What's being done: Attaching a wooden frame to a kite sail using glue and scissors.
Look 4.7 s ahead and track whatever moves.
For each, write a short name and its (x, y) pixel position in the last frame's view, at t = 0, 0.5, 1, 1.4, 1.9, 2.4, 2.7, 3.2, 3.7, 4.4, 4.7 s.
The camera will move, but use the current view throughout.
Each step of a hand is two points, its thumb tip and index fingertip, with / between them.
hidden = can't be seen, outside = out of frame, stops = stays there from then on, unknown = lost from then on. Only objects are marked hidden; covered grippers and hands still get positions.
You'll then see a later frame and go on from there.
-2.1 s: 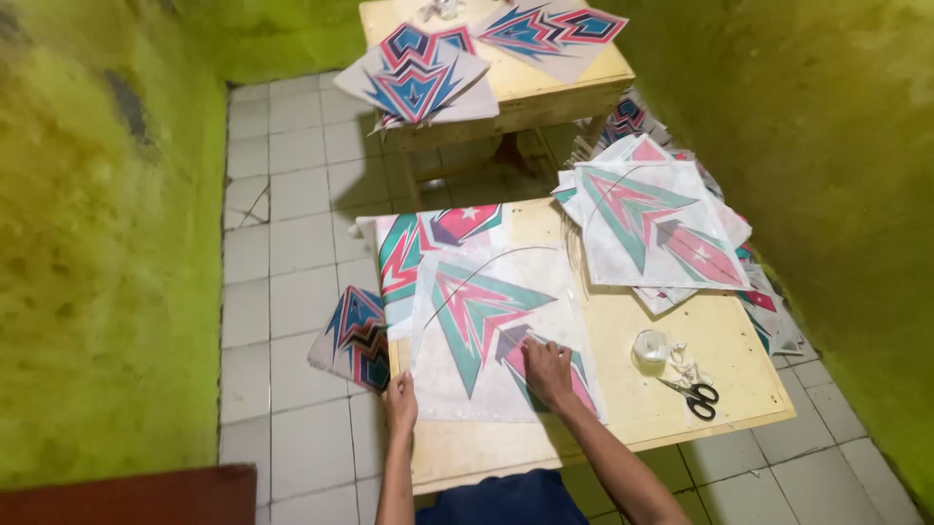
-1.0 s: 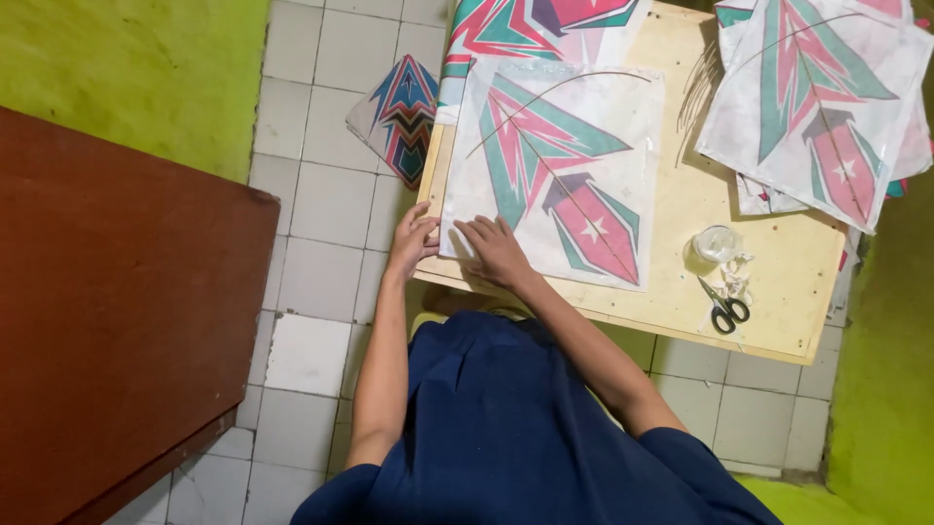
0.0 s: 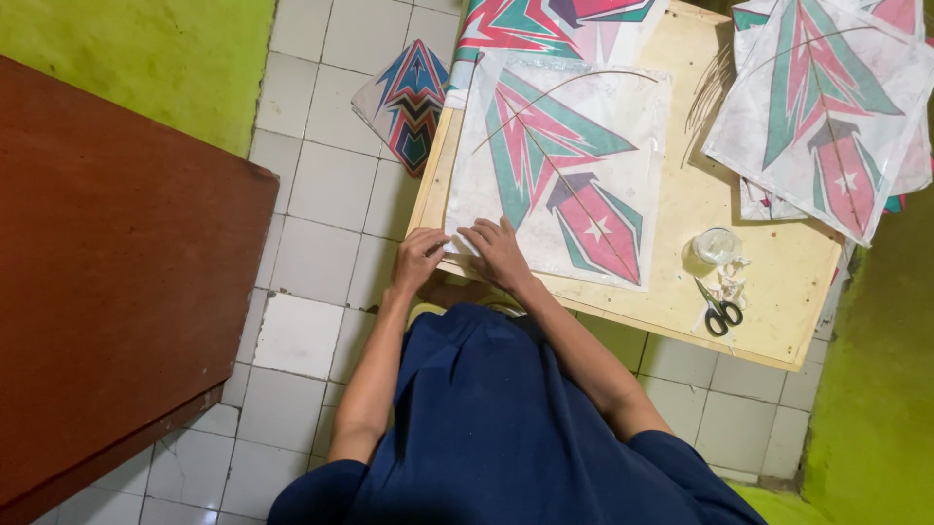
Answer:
left hand: (444, 246)/(451, 241) (450, 249)/(452, 246) (449, 246)/(454, 232) (449, 242)/(457, 227) (448, 252)/(448, 232) (445, 249)/(444, 246) (445, 245)/(440, 245) (439, 229)/(439, 226) (500, 277)/(499, 250) (506, 275)/(507, 236) (505, 274)/(504, 236)
right hand: (472, 259)/(458, 228) (471, 258)/(462, 244) (477, 253)/(467, 234) (472, 249)/(473, 231) (464, 255)/(467, 243) (459, 250)/(463, 246) (457, 245)/(461, 235) (507, 237)/(517, 223) (533, 256)/(539, 246) (553, 255)/(566, 246) (591, 255)/(600, 249)

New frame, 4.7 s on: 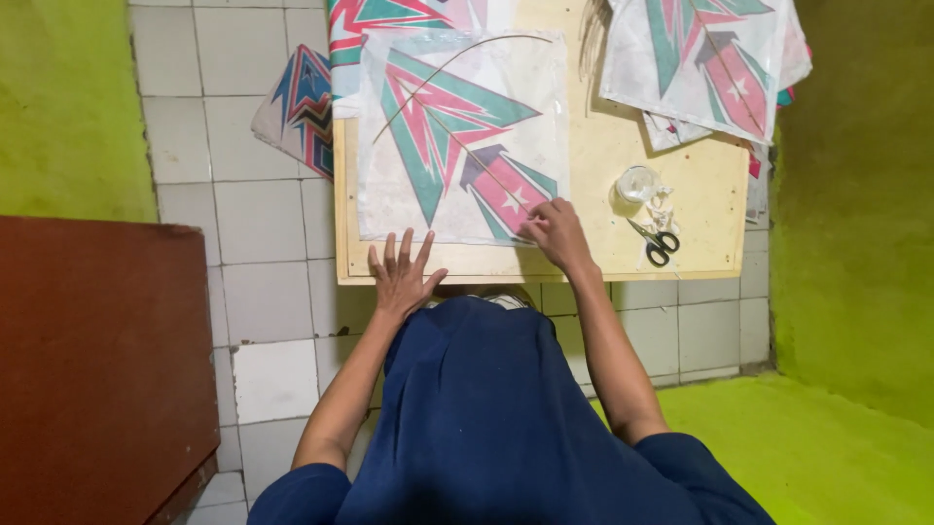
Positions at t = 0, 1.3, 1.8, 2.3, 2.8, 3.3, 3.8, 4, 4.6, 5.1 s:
left hand: (446, 271)/(433, 234) (564, 260)/(561, 245) (557, 257)/(559, 249) (561, 255)/(561, 247) (569, 247)/(560, 245) (573, 286)/(576, 262) (562, 285)/(547, 245) (561, 283)/(544, 244) (530, 287)/(519, 246) (496, 291)/(483, 246)
right hand: (523, 228)/(530, 219) (574, 261)/(574, 250) (579, 261)/(579, 255) (584, 256)/(584, 251) (578, 261)/(579, 246) (573, 242)/(580, 242) (572, 235)/(578, 234) (573, 232)/(581, 232) (523, 287)/(523, 246) (524, 277)/(536, 237)

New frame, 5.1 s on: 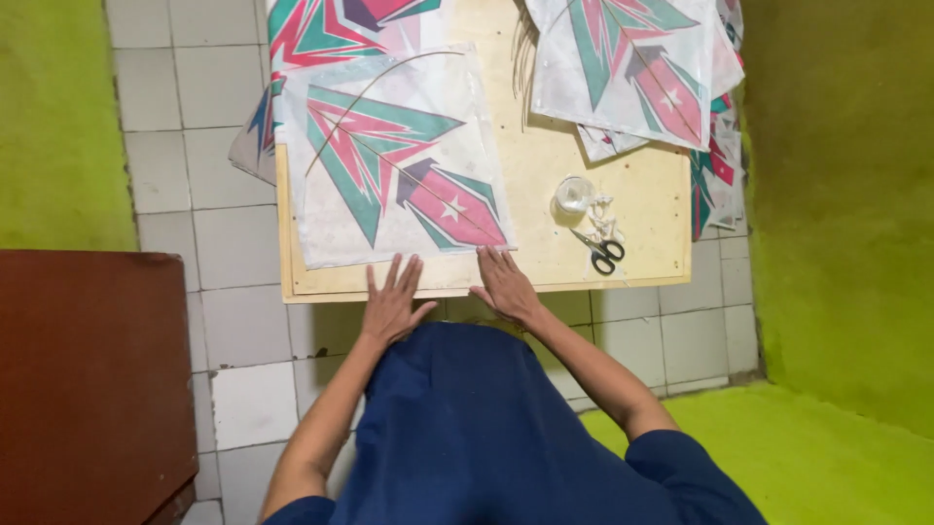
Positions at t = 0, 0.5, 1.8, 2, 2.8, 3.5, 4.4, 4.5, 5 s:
white kite with teal and pink rocket print: (398, 166) (398, 165) (390, 170) (392, 171) (392, 168) (393, 173) (419, 176) (416, 172) (383, 193)
left hand: (438, 304)/(423, 260) (374, 309)/(358, 267) (385, 274)/(366, 241) (406, 268)/(394, 240) (466, 214)/(446, 186) (443, 219)/(419, 192) (451, 230)/(429, 208) (446, 230)/(424, 204) (389, 255)/(372, 221)
right hand: (466, 289)/(477, 250) (489, 255)/(498, 231) (464, 234)/(466, 214) (463, 237)/(468, 211) (533, 256)/(535, 227) (554, 250)/(558, 231) (553, 250)/(563, 242) (551, 249)/(559, 241) (547, 238)/(554, 238)

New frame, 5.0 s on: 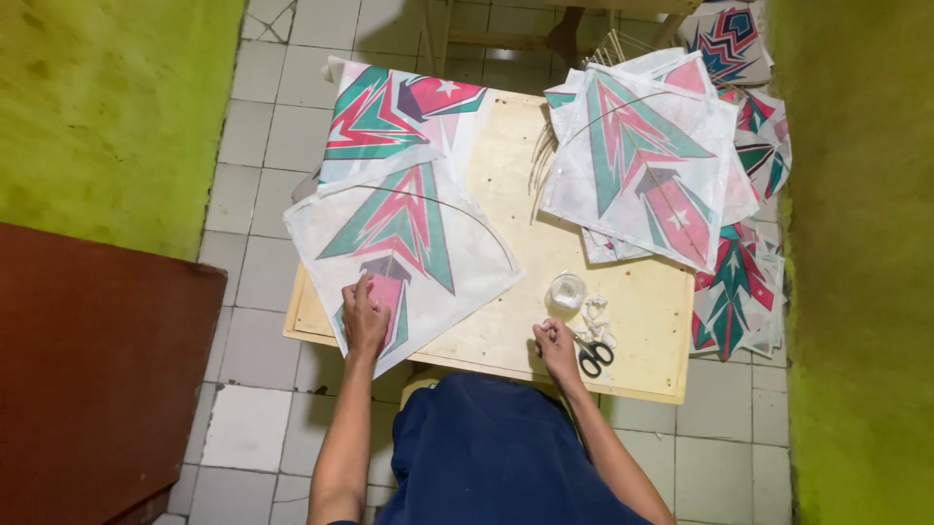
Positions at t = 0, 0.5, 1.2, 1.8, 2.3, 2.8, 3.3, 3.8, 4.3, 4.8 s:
white kite with teal and pink rocket print: (391, 254) (393, 243) (419, 246) (424, 242) stops
left hand: (380, 310)/(373, 277) (359, 291)/(367, 259) (373, 278)/(392, 256) (385, 267)/(391, 252) (419, 296)/(417, 295) (419, 297)/(413, 282) (425, 291)/(428, 286) (474, 314)/(477, 302) (446, 337)/(447, 327) (328, 337)/(324, 340)
right hand: (538, 325)/(544, 327) (501, 330)/(511, 328) (517, 356)/(534, 357) (492, 333)/(506, 333) (472, 317)/(479, 318) (467, 321)/(470, 318) (493, 305)/(488, 300) (533, 313)/(533, 309) (521, 334)/(528, 318) (463, 347)/(468, 351)

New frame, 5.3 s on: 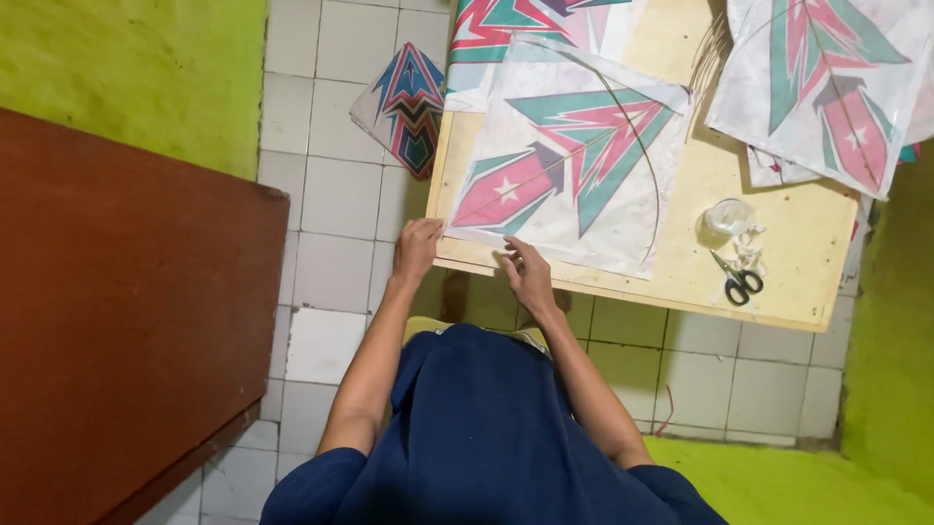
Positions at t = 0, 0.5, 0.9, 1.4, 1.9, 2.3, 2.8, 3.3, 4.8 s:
small clear glue jar: (727, 220) (727, 220) (725, 213) (713, 210) (690, 229) (674, 226) (652, 237) (662, 239) (667, 257)
left hand: (441, 229)/(445, 222) (452, 248)/(448, 230) (464, 254)/(453, 235) (467, 238)/(467, 252) (668, 191)/(692, 188) (659, 196)/(671, 198) (639, 218)/(639, 225) (663, 239)/(652, 219) (676, 256)/(658, 231)
right hand: (504, 258)/(504, 238) (642, 245)/(675, 230) (696, 218)/(772, 195) (698, 224)/(755, 186) (721, 252)/(786, 219) (700, 265)/(718, 229) (663, 266)/(670, 243) (669, 264)/(664, 249) (667, 291)/(674, 271)

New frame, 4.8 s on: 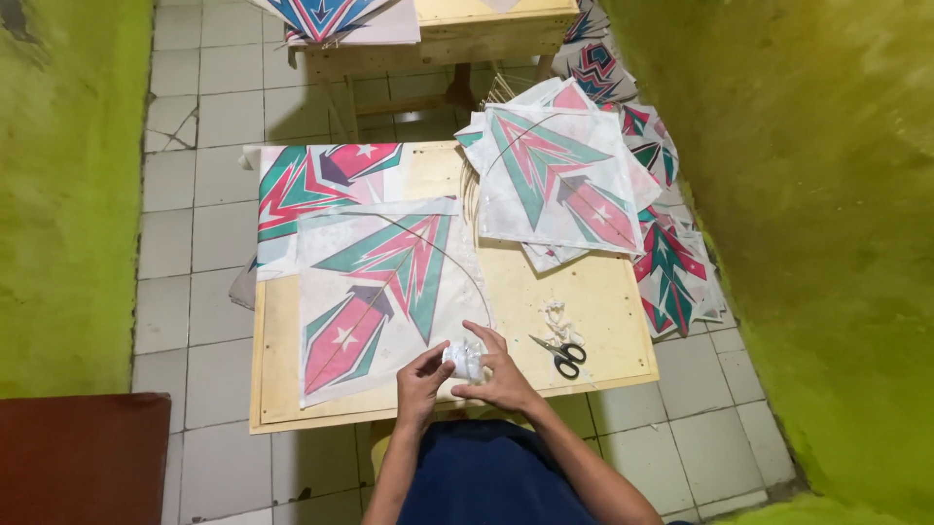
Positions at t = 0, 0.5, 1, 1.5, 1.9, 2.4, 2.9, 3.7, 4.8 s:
white kite with teal and pink rocket print: (385, 287) (385, 287) (385, 287) (385, 287) (385, 287) (385, 287) (385, 287) (367, 294) (357, 297)
small clear glue jar: (467, 360) (459, 354) (507, 324) (513, 307) (508, 317) stops
left hand: (458, 360)/(445, 340) (446, 358)/(435, 340) (431, 367)/(408, 345) (331, 411)/(331, 417) (306, 406)/(300, 410) (282, 377)/(281, 374) (286, 367)/(287, 363) (294, 421)/(297, 384) (292, 421)/(298, 393)
right hand: (452, 397)/(458, 374) (453, 390)/(474, 324) (484, 343)/(516, 292) (490, 324)/(516, 279) (493, 327)/(524, 281) (451, 362)/(486, 350) (360, 398)/(386, 390) (283, 425)/(288, 402) (352, 397)/(383, 377)

